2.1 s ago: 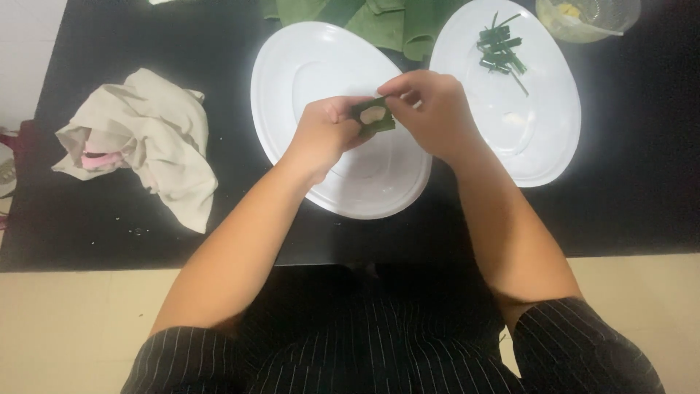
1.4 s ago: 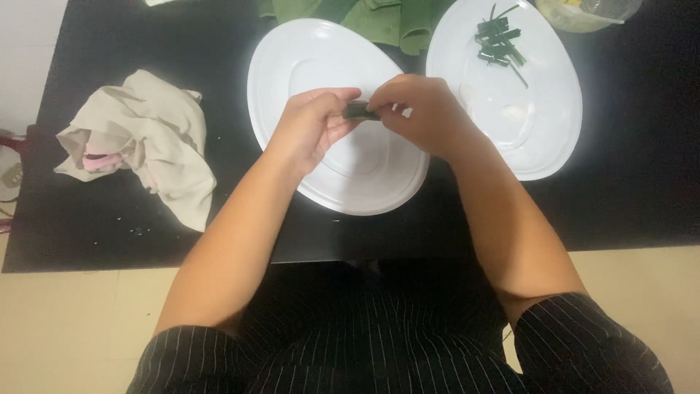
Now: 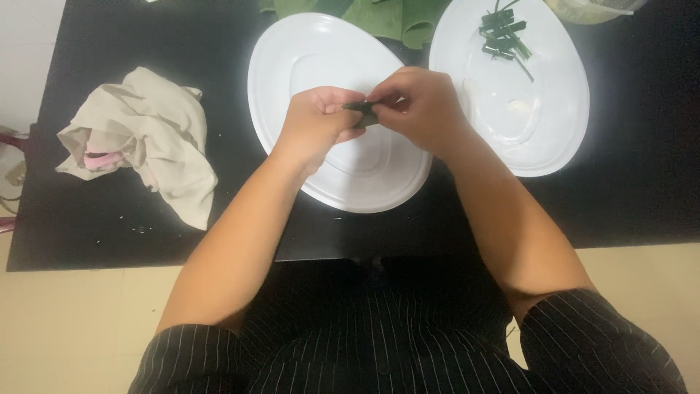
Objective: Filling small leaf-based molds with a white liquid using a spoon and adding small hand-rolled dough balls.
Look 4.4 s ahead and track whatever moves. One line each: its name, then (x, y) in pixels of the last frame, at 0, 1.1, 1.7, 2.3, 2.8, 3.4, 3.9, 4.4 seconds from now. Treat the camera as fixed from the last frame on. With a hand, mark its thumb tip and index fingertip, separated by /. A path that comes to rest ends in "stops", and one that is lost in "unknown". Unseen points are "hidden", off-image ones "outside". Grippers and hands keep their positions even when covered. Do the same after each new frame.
small green leaf wrap with dough filling: (363, 112) (364, 113) (365, 106) (366, 105) (370, 103) (372, 100) (369, 91) (352, 74)
left hand: (355, 117)/(365, 101) (354, 113)/(365, 101) (362, 109)/(364, 95) (360, 109)/(361, 98) (362, 116)/(364, 105) (366, 107)/(370, 114) (360, 101)/(365, 106) (344, 87)/(346, 92)
right hand: (376, 107)/(370, 101) (386, 109)/(369, 107) (381, 105)/(369, 100) (381, 104)/(370, 99) (383, 109)/(372, 100) (377, 101)/(372, 93) (568, 47)/(563, 50) (420, 11)/(423, 18)

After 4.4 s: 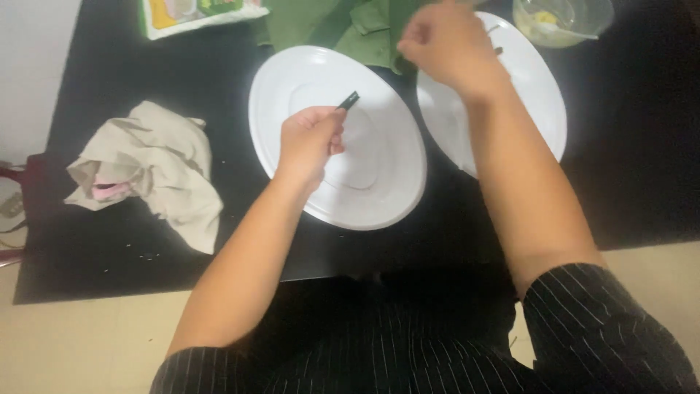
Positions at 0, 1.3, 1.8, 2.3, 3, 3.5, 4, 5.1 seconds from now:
small green leaf wrap with dough filling: (348, 102) (331, 83) (340, 85) (355, 99) (354, 100) (344, 109) (348, 137) hidden
thin leaf strip tie: hidden hidden (353, 103) (360, 101) (335, 107) (318, 99) (360, 150) (346, 115)
left hand: (341, 114)/(343, 118) (328, 96)/(335, 97) (343, 104)/(347, 108) (350, 138)/(340, 136) (348, 113)/(347, 122) (336, 121)/(338, 123) (331, 146)/(324, 157) (347, 135)/(353, 140)

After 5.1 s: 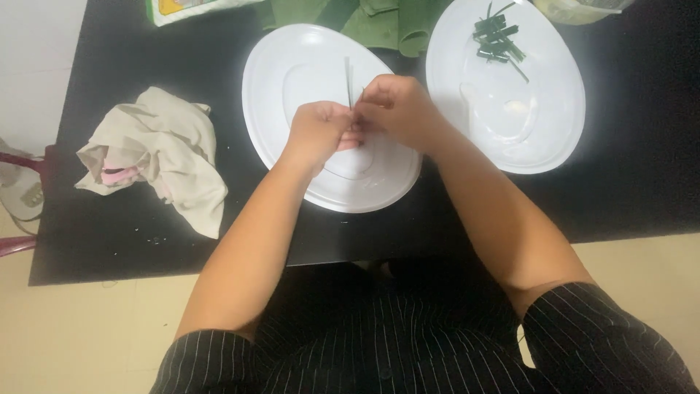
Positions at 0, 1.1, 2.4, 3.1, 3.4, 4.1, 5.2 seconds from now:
thin leaf strip tie: (351, 96) (358, 120) (352, 128) (352, 118) stops
right hand: (359, 108)/(361, 110) (375, 98)/(354, 104) (354, 119)/(353, 114) (358, 122)/(351, 109) (355, 120)/(345, 112) (361, 125)/(347, 110) (359, 119)/(355, 116)

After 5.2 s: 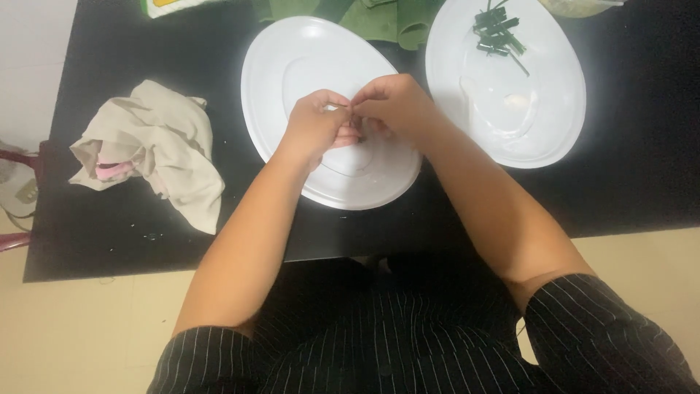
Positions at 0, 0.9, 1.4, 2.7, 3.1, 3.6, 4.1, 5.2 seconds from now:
thin leaf strip tie: (350, 109) (352, 110) (353, 110) (356, 114) (358, 110) (356, 113) (360, 115) (364, 110)
left hand: (351, 109)/(351, 106) (356, 109)/(354, 109) (355, 111)/(354, 111) (352, 113)/(356, 118) (351, 113)/(350, 117) (352, 117)/(352, 119) (352, 112)/(347, 116) (345, 116)/(337, 121)
right hand: (360, 112)/(355, 109) (359, 107)/(353, 105) (362, 106)/(353, 103) (363, 106)/(388, 131) (360, 115)/(365, 126) (358, 109)/(360, 117) (356, 117)/(362, 99) (381, 93)/(379, 91)

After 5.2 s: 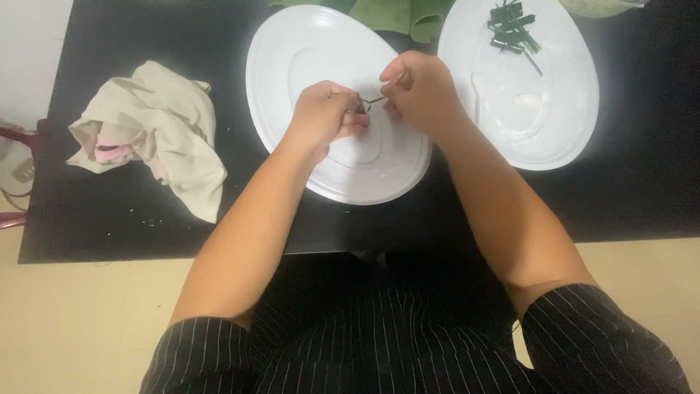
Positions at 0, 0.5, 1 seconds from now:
small green leaf wrap with dough filling: (361, 108) (375, 100) (377, 80)
thin leaf strip tie: (371, 102) (374, 98) (375, 80)
left hand: (351, 107)/(343, 112) (341, 100)/(346, 98) (333, 84)/(339, 81)
right hand: (389, 85)/(387, 83) (396, 82)/(395, 83) (408, 70)/(402, 67)

